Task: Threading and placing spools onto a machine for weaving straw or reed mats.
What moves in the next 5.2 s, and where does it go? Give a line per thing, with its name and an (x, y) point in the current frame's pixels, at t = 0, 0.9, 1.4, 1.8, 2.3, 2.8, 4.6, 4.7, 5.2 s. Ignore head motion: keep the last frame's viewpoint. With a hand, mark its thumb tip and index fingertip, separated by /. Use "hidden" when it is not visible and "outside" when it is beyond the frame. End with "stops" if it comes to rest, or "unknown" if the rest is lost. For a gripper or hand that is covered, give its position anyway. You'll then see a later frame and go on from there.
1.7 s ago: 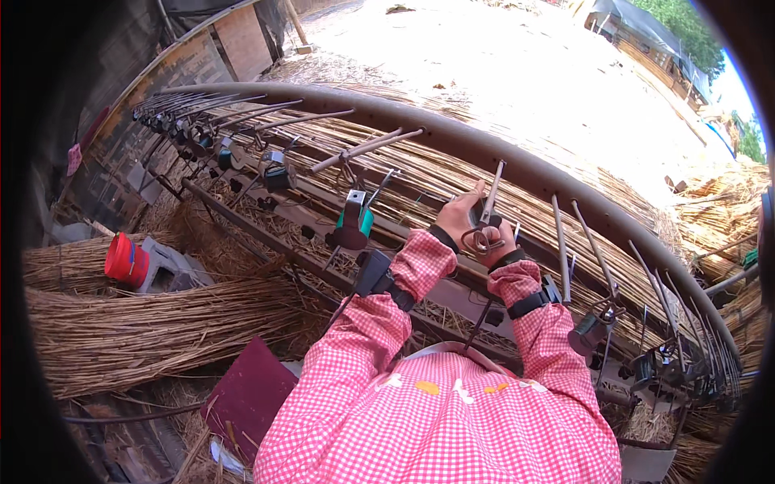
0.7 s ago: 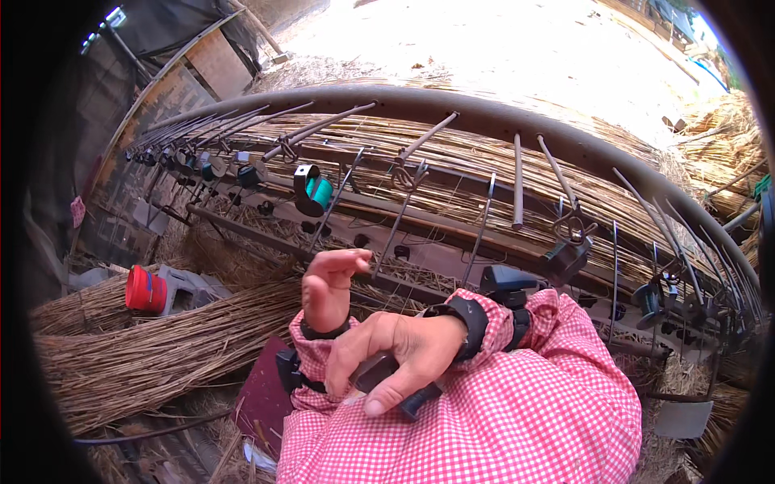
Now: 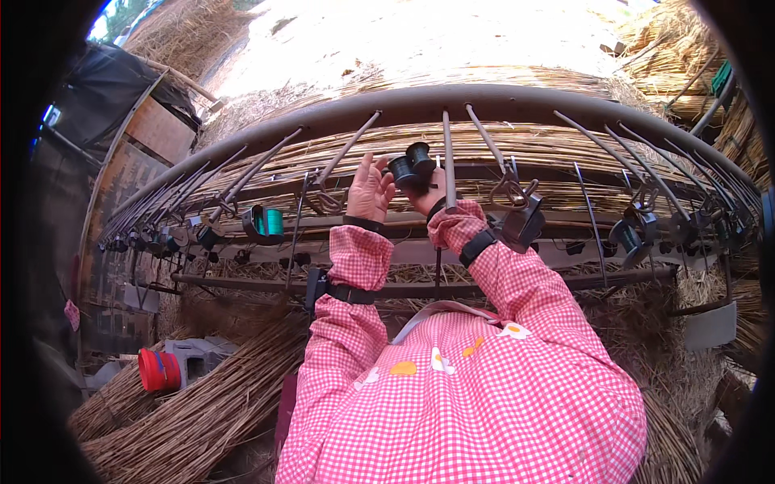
dark thread spool in metal holder: (406, 173) (347, 226) (388, 227) (323, 230) stops
dark thread spool in metal holder: (523, 226) (523, 226) (523, 226) (512, 212) (519, 324) (507, 300) (537, 422) (540, 401) (461, 169)
small dark thread spool: hidden hidden hidden (475, 355) (529, 335) hidden (474, 436) (469, 407) (475, 164)
left hand: (372, 169)/(373, 153) (359, 244)/(291, 220) (417, 287)/(417, 250) (524, 269)/(512, 196) (503, 336)/(482, 312) (434, 238)/(423, 225) (500, 299)/(510, 280) (461, 226)/(457, 202) (442, 166)/(431, 154)
right hand: (427, 163)/(415, 158) (448, 195)/(448, 186) (451, 254)/(452, 261) (457, 331)/(449, 338) (520, 253)/(489, 295) (492, 262)/(471, 280) (462, 420)/(462, 435) (470, 365)/(465, 396) (480, 162)/(469, 154)

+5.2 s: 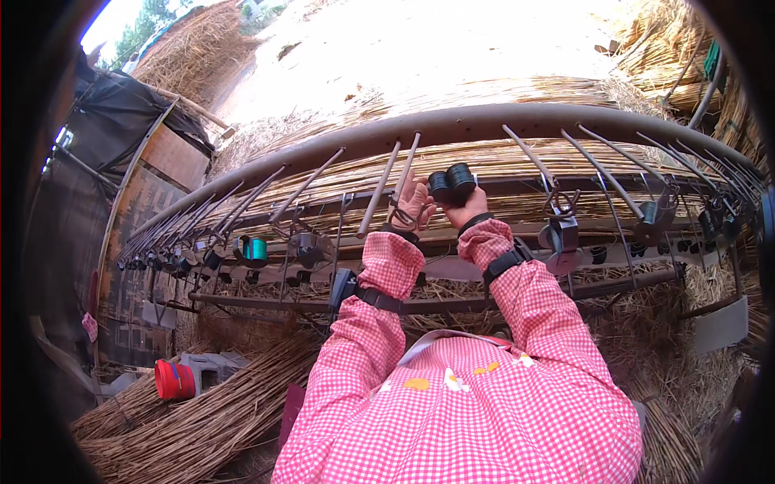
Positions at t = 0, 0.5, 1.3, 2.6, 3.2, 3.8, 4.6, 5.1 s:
dark thread spool in metal holder: (443, 186) (447, 279) (439, 233) (406, 242) stops
dark thread spool in metal holder: (561, 242) (561, 242) (561, 242) (561, 242) (561, 242) (561, 242) (575, 195) (636, 376)
small dark thread spool: hidden hidden (503, 271) (521, 370) hidden hidden (599, 312) (593, 400)
left hand: (424, 185)/(417, 172) (455, 291)/(461, 257) (461, 279)/(449, 248) (472, 282)/(473, 272) (481, 288)/(479, 284) (489, 303)/(481, 304) (519, 171)/(558, 164) (497, 293)/(490, 283)
right hand: (467, 178)/(455, 171) (478, 198)/(474, 193) (494, 245)/(494, 249) (510, 342)/(504, 350) (505, 342)/(501, 339) (499, 327)/(492, 320) (587, 279)/(562, 295) (608, 334)/(592, 371)

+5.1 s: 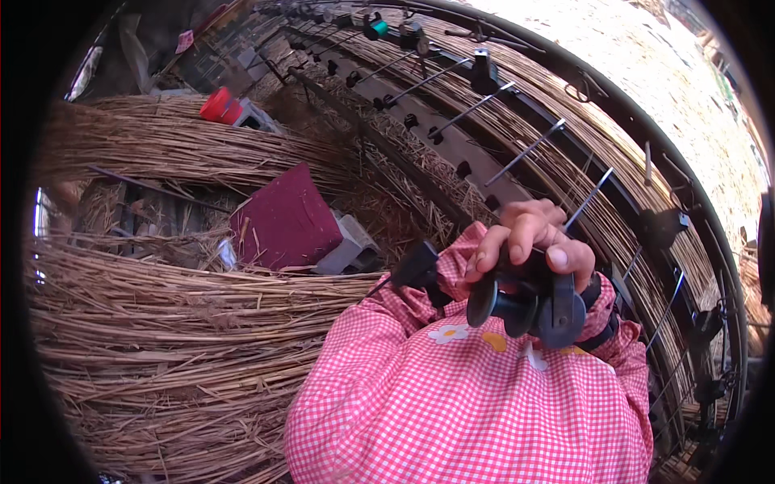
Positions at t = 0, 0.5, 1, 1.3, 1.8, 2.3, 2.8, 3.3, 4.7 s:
dark thread spool in metal holder: (557, 309) (631, 180) (605, 146) (542, 200) (440, 231) (568, 203) (579, 152) (559, 171) (558, 153)
dark thread spool in metal holder: (662, 226) (662, 226) (662, 226) (662, 226) (662, 226) (662, 226) (662, 226) (662, 226) (663, 309)
small dark thread spool: (499, 302) hidden hidden hidden hidden (538, 225) (564, 147) hidden hidden
left hand: (510, 177)/(511, 174) (594, 157)/(607, 144) (598, 162)/(588, 134) (537, 217)/(539, 185) (453, 274)/(449, 195) (522, 185)/(513, 177) (578, 151)/(572, 126) (569, 196)/(568, 148) (674, 285)/(662, 287)
right hand: (565, 255)/(525, 258) (585, 136)/(567, 159) (599, 182)/(598, 187) (595, 158)/(594, 158) (266, 239)/(255, 266) (575, 178)/(552, 186) (597, 157)/(585, 145) (600, 176)/(601, 173) (613, 304)/(626, 283)

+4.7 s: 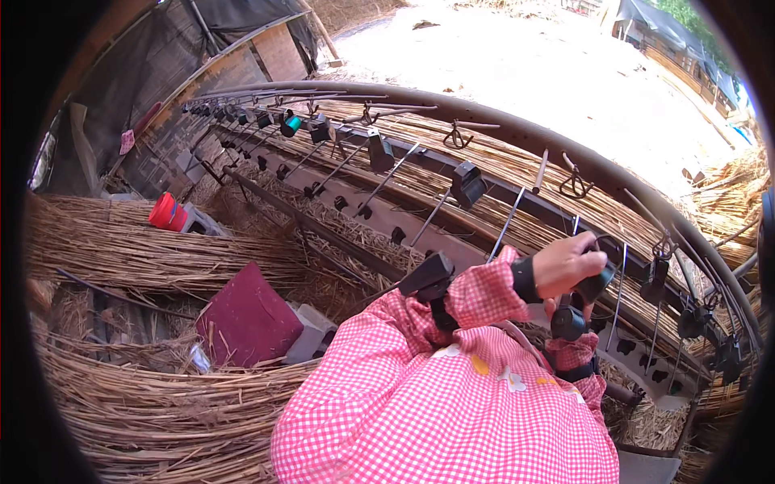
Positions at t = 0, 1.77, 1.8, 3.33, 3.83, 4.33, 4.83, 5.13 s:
dark thread spool in metal holder: (593, 278) (561, 217) (566, 223) (574, 207) (528, 246) (572, 223) (688, 318) (688, 318)
left hand: (604, 255)/(596, 262) (562, 233)/(556, 212) (560, 237)/(555, 217) (552, 195)/(553, 176) (536, 258)/(547, 226) (579, 225)/(575, 169) (547, 287)/(553, 271) (599, 333)/(617, 270)
right hand: (564, 300)/(569, 277) (576, 216)/(572, 219) (577, 210)/(575, 214) (584, 211)/(579, 202) (567, 223)/(558, 232) (574, 245)/(575, 240) (545, 290)/(545, 292) (565, 330)/(546, 345)

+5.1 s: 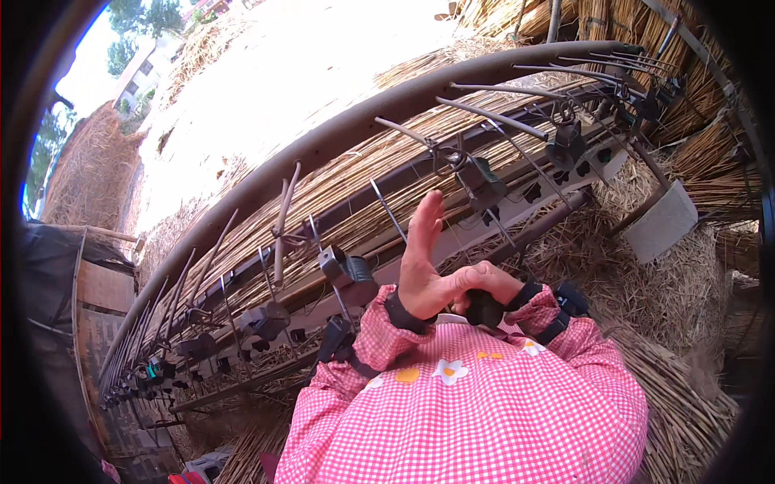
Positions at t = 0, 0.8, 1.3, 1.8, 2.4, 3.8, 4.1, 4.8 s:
dark thread spool in metal holder: (349, 276) (477, 238) (499, 366) (421, 156) (394, 205) (430, 155) (419, 159) (366, 158)
small dark thread spool: (483, 310) (514, 267) (533, 341) (416, 140) hidden (438, 140) hidden hidden
left hand: (482, 277)/(439, 201) (469, 206)/(474, 193) (444, 244)/(429, 228) (386, 172)/(382, 158) (419, 204)/(380, 192) (409, 164)/(402, 150) (442, 162)/(397, 144) (414, 151)/(358, 140)
right hand: (464, 278)/(465, 302) (486, 212)/(461, 238) (506, 343)/(483, 359) (436, 133)/(417, 138) (421, 183)/(420, 189) (438, 138)/(426, 140) (417, 154)/(404, 159) (449, 188)/(442, 185)

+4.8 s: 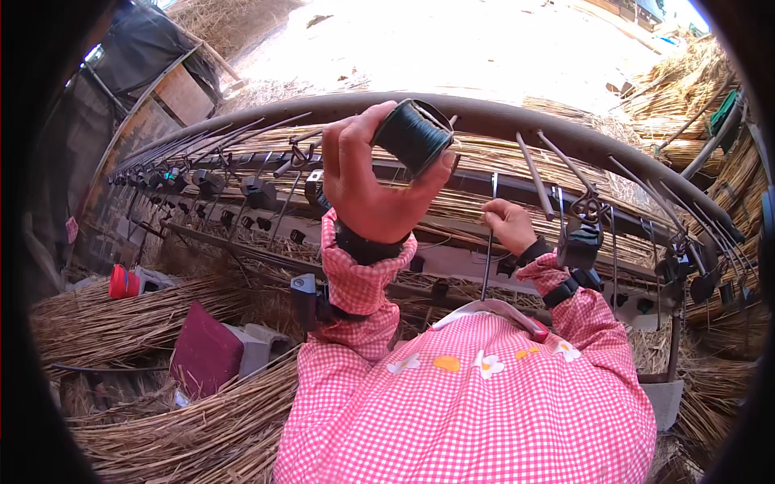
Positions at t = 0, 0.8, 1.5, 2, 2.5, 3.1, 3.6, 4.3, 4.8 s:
dark thread spool in metal holder: (414, 136) (443, 220) (424, 217) (424, 212) (430, 205) (440, 204) (440, 203) (428, 191) hidden
dark thread spool in metal holder: (581, 240) (581, 240) (581, 240) (581, 240) (581, 240) (581, 240) (581, 240) (581, 240) (606, 250)
small dark thread spool: hidden (539, 274) (519, 273) (517, 267) (525, 269) (529, 271) (527, 269) (547, 273) (561, 305)
left hand: (442, 151)/(394, 113) (441, 249)/(433, 208) (403, 218)/(430, 183) (432, 226)/(418, 192) (442, 223)/(423, 186) (448, 233)/(424, 187) (448, 230)/(427, 190) (530, 253)/(521, 215) (576, 208)/(587, 232)
right hand: (491, 217)/(488, 211) (540, 256)/(536, 251) (513, 276)/(518, 267) (511, 268)/(515, 263) (519, 266)/(522, 262) (525, 269)/(530, 266) (523, 268)/(528, 265) (561, 229)/(539, 236) (562, 269)/(540, 271)

